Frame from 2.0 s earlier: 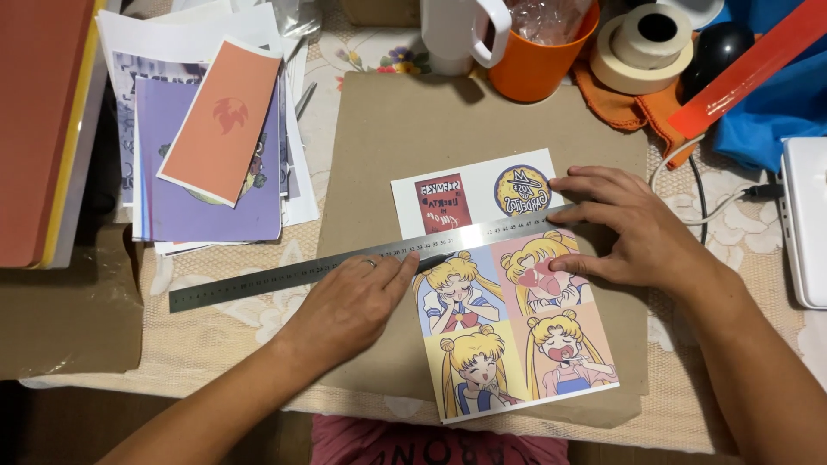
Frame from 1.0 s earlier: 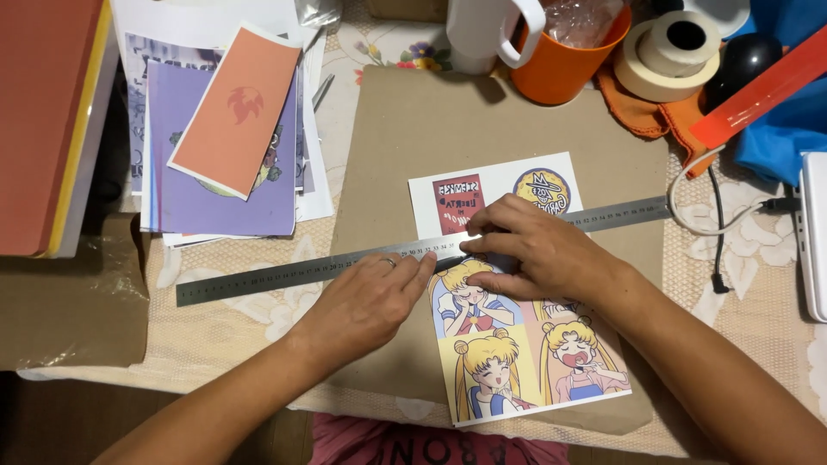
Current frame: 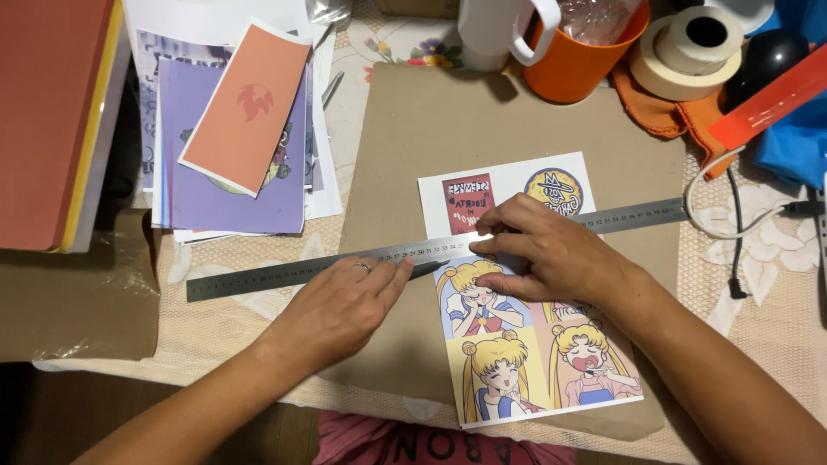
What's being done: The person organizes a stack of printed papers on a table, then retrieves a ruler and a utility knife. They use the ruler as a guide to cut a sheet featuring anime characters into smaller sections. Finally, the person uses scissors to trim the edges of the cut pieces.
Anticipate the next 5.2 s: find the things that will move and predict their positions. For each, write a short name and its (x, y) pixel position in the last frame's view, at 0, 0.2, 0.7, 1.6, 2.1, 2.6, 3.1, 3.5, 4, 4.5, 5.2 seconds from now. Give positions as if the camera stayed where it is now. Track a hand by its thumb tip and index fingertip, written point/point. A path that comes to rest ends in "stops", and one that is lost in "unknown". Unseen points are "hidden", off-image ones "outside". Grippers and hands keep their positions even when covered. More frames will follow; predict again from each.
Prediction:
four-panel anime print: (538, 331) (538, 331) (538, 331) (538, 331) (535, 327) (534, 333) (535, 337) (536, 346) (540, 352) (539, 363) (517, 398)
red and black utility knife: (413, 271) (405, 274) (394, 275) (393, 232) (430, 224) (444, 234) (427, 262) (418, 276) (419, 275) (422, 283) (381, 297)
left hand: (381, 286)/(408, 265) (371, 287)/(397, 267) (361, 289)/(384, 270) (391, 243)/(403, 227) (439, 239)/(438, 215) (449, 247)/(449, 226) (435, 278)/(424, 294) (431, 290)/(438, 275) (433, 285)/(441, 277) (473, 303)/(455, 282) (451, 325)/(404, 317)
right hand: (474, 283)/(477, 250) (474, 283)/(478, 251) (472, 283)/(477, 250) (476, 286)/(474, 249) (553, 463)/(560, 363) (549, 464)/(571, 378) (587, 311)/(632, 255) (587, 327)/(614, 269) (522, 313)/(530, 273) (541, 306)/(536, 286) (616, 358)/(583, 331)

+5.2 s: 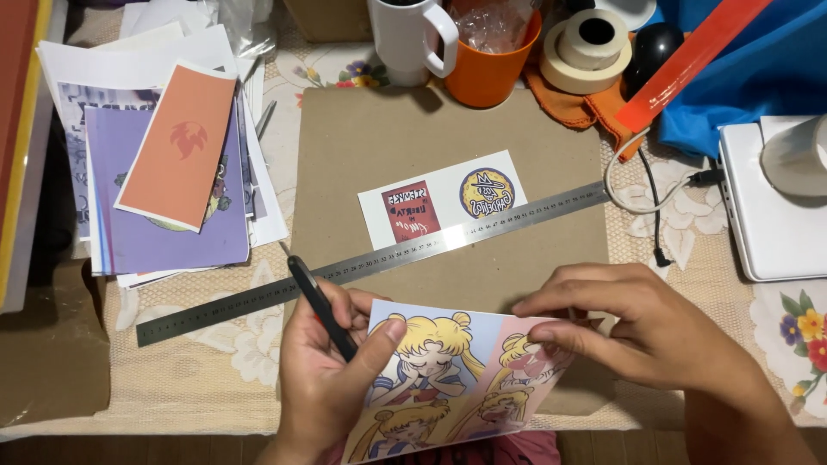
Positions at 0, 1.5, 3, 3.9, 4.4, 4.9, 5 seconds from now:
four-panel anime print: (465, 387) (465, 386) (456, 374) (509, 351) stops
red and black utility knife: (323, 310) (280, 311) (296, 349) (333, 266) (330, 266) (336, 268) (339, 275)
left hand: (395, 328)/(348, 326) (356, 330)/(313, 330) (358, 348)/(322, 357) (341, 272)/(337, 250) (342, 272)/(337, 251) (348, 280)/(337, 257) (352, 285)/(338, 265)
right hand: (542, 334)/(513, 313) (603, 336)/(614, 310) (542, 370)/(540, 348) (579, 333)/(580, 308) (579, 334)/(581, 309) (582, 340)/(580, 313) (585, 344)/(582, 315)

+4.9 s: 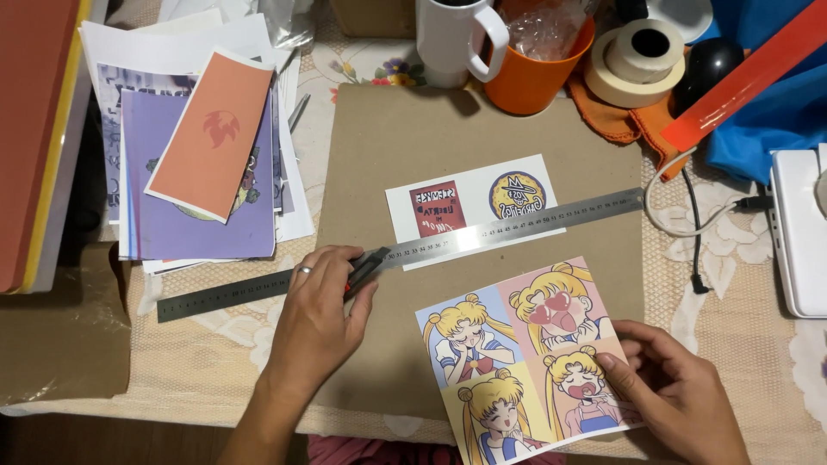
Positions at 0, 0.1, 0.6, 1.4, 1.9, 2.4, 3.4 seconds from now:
four-panel anime print: (523, 363) (525, 364) (530, 361) (563, 321) (581, 306) (315, 300) (264, 328)
red and black utility knife: (360, 273) (363, 279) (377, 301) (385, 316) (366, 324) stops
black-handled scissors: (295, 116) (295, 116) (295, 116) (295, 116) (295, 116) (295, 116) (316, 120)
left hand: (371, 284)/(361, 261) (374, 289)/(362, 268) (379, 307)/(363, 300) (387, 323)/(375, 307) (451, 454)/(454, 410) (294, 365)/(285, 318) (245, 387)/(224, 367)
right hand: (605, 363)/(604, 334) (608, 367)/(606, 336) (624, 368)/(628, 324) (643, 393)/(677, 364) (616, 396)/(670, 361) (459, 356)/(465, 353) (329, 126)/(320, 119)

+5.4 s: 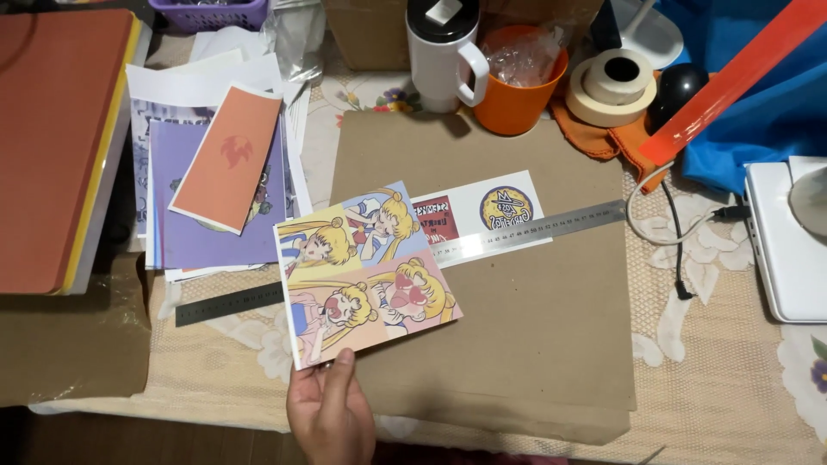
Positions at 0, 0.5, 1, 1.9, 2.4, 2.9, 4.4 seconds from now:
four-panel anime print: (364, 271) (380, 261) (376, 265) (404, 281) (397, 311) (355, 281) (348, 288)
black-handled scissors: hidden hidden (580, 438) (534, 291) (526, 308) (527, 424) (517, 430)
left hand: (345, 355)/(317, 324) (411, 329)/(358, 294) (397, 339)/(367, 307) (377, 345)/(378, 372) (444, 361)/(431, 311) (453, 381)/(383, 319) (455, 391)/(442, 342)

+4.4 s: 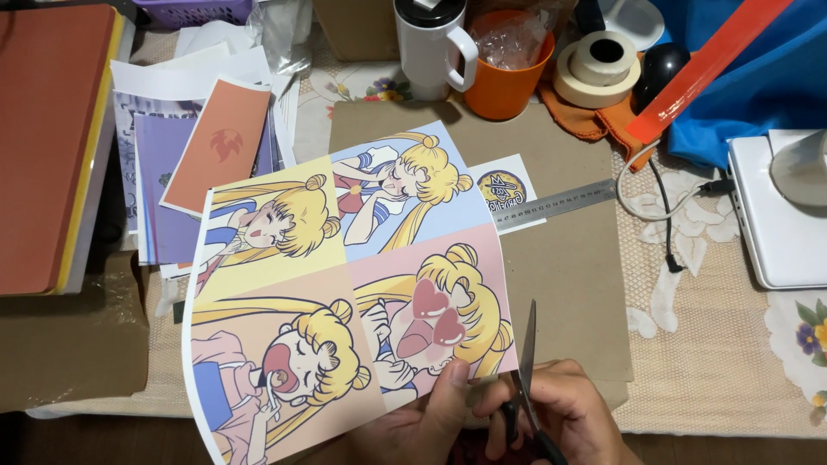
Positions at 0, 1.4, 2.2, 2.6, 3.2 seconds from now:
left hand: (460, 365)/(444, 321) (468, 367)/(476, 328) (482, 370)/(490, 432) (484, 369)/(491, 450) (483, 371)/(493, 453)

